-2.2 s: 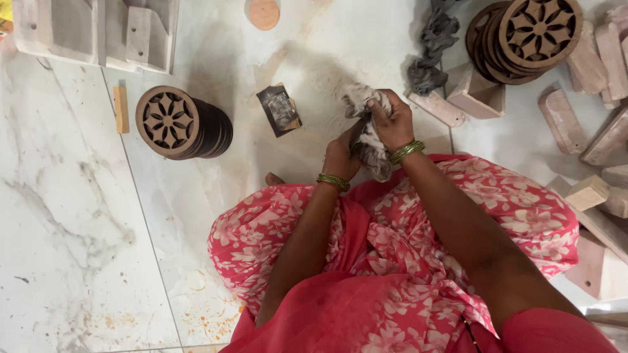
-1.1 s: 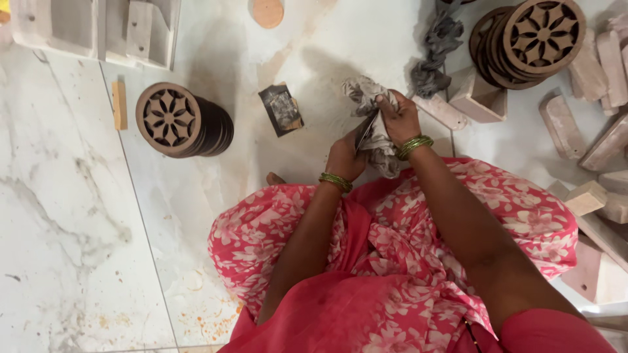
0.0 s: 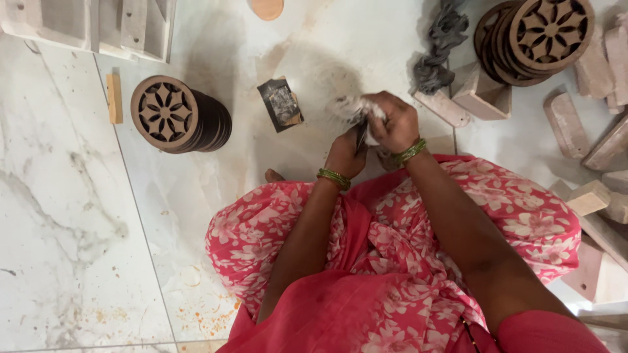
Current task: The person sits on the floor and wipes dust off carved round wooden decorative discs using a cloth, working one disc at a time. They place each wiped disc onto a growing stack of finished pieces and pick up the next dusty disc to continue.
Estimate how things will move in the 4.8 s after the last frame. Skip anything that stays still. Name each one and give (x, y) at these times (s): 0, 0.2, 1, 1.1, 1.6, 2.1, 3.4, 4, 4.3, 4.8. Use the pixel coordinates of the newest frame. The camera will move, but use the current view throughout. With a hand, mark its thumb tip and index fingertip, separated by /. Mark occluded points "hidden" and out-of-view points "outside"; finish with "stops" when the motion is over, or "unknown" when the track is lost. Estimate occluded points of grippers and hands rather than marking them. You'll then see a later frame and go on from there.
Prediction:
dusty grey-white cloth: (362, 113) (382, 119) (380, 111) (373, 115) (388, 103) (376, 125) (371, 120) (360, 124) (380, 126) (372, 118)
left hand: (365, 143)/(367, 117) (367, 144)/(370, 118) (370, 145)/(370, 117) (368, 143)/(367, 121) (358, 133)/(352, 117) (359, 135)/(359, 127) (365, 138)/(361, 118) (361, 140)/(359, 130) (361, 138)/(359, 117) (363, 140)/(360, 119)
right hand: (376, 103)/(373, 95) (382, 90)/(385, 91) (384, 91)/(386, 90) (377, 100)/(374, 91) (392, 89)/(397, 87) (376, 108)/(375, 93) (374, 112)/(369, 101) (370, 122)/(357, 112) (384, 106)/(385, 89) (386, 108)/(369, 99)

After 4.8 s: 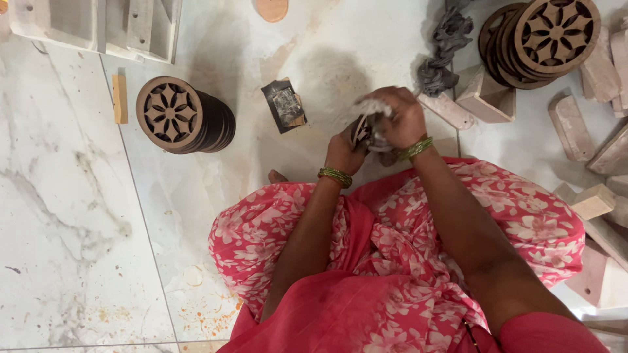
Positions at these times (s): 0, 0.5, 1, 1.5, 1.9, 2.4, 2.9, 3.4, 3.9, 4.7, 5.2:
carved round wooden disc: (360, 132) (354, 128) (355, 125) (362, 127) (358, 125) (357, 113) (336, 122) (339, 127) (345, 132) (369, 135) (368, 140)
dusty grey-white cloth: (375, 120) (357, 116) (368, 116) (379, 117) (367, 128) (393, 105) (344, 128) (353, 127) (355, 127) (385, 113) (392, 142)
left hand: (366, 142)/(363, 121) (360, 135)/(355, 121) (359, 136)/(355, 128) (350, 116)/(349, 111) (344, 119)/(351, 118) (323, 112)/(338, 100) (312, 122)/(338, 101) (318, 122)/(339, 102) (329, 120)/(349, 103) (352, 120)/(378, 105) (354, 145)/(372, 102)
right hand: (389, 110)/(373, 101) (374, 129)/(371, 115) (382, 132)/(373, 120) (382, 138)/(380, 132) (373, 146)/(366, 137) (390, 94)/(397, 79) (351, 146)/(349, 135) (358, 147)/(350, 138) (356, 145)/(348, 128) (396, 113)/(387, 108) (391, 127)/(389, 117)

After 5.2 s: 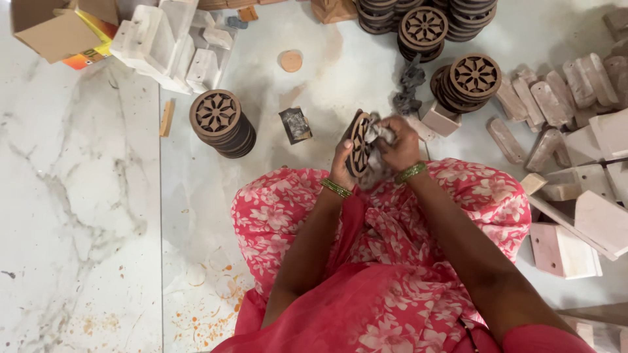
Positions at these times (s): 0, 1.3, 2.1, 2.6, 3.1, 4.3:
carved round wooden disc: (359, 144) (367, 148) (362, 184) (359, 183) (364, 165) (365, 167)
dusty grey-white cloth: (378, 147) (430, 152) (370, 174) (360, 173) (376, 170) (376, 172)
left hand: (349, 143)/(361, 119) (369, 153)/(363, 146) (369, 180)/(365, 176) (366, 175)/(365, 166) stops
right hand: (376, 137)/(374, 126) (440, 134)/(441, 121) (373, 166)/(371, 159) (371, 162)/(370, 157) (379, 148)/(377, 149) (378, 149)/(376, 151)

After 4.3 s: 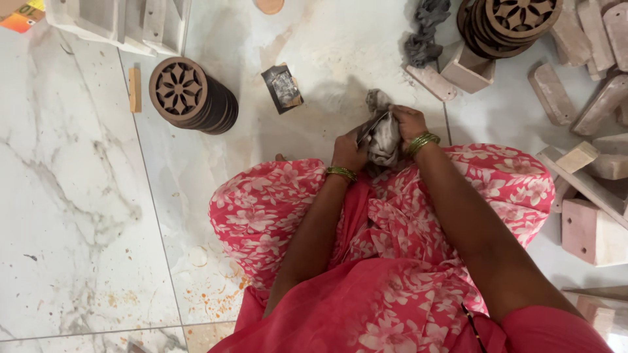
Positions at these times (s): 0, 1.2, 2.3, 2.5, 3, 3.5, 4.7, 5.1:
carved round wooden disc: (371, 128) (366, 134) (365, 138) (366, 135) (364, 141) (364, 140) (367, 139) (375, 130)
dusty grey-white cloth: (384, 132) (380, 135) (381, 129) (380, 137) (403, 110) (414, 114) (406, 106) (387, 130)

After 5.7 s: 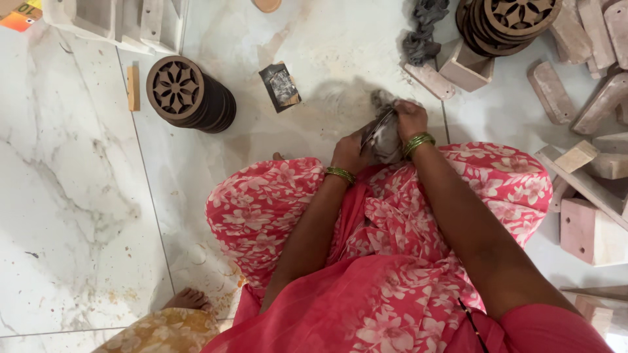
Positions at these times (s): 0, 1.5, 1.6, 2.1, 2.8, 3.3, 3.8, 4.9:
carved round wooden disc: (377, 129) (380, 123) (380, 122) (378, 121) (379, 121) (375, 123) (364, 135) (359, 137)
dusty grey-white cloth: (387, 132) (389, 129) (391, 128) (390, 129) (391, 127) (389, 128) (409, 111) (410, 116)
right hand: (392, 98)/(392, 99) (401, 91)/(400, 90) (403, 91)/(402, 90) (402, 91)/(401, 92) (402, 93)/(401, 94) (400, 94)/(396, 96) (378, 111)/(370, 108) (376, 107)/(371, 105)

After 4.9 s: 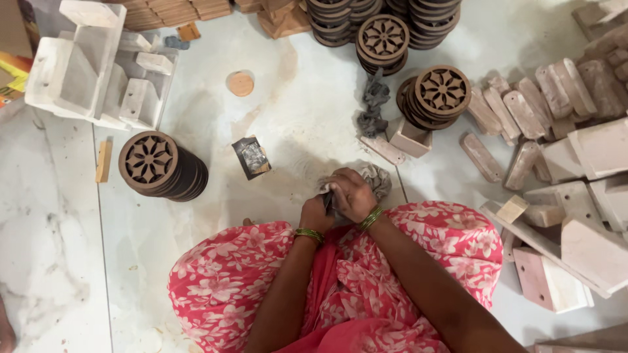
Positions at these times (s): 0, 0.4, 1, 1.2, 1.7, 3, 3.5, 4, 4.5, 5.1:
carved round wooden disc: (328, 201) (333, 192) (338, 190) (328, 200) (329, 199) (330, 199) (337, 193) stops
dusty grey-white cloth: (371, 180) (347, 196) (349, 197) (372, 181) (372, 185) (380, 186) (382, 192) (358, 199) (359, 198) (355, 205)
right hand: (340, 173)/(335, 171) (346, 171)/(341, 169) (351, 165)/(349, 167) (339, 174)/(337, 170) (341, 174)/(336, 171) (341, 171)/(338, 168) (352, 164)/(351, 165) (353, 163)/(352, 169) stops

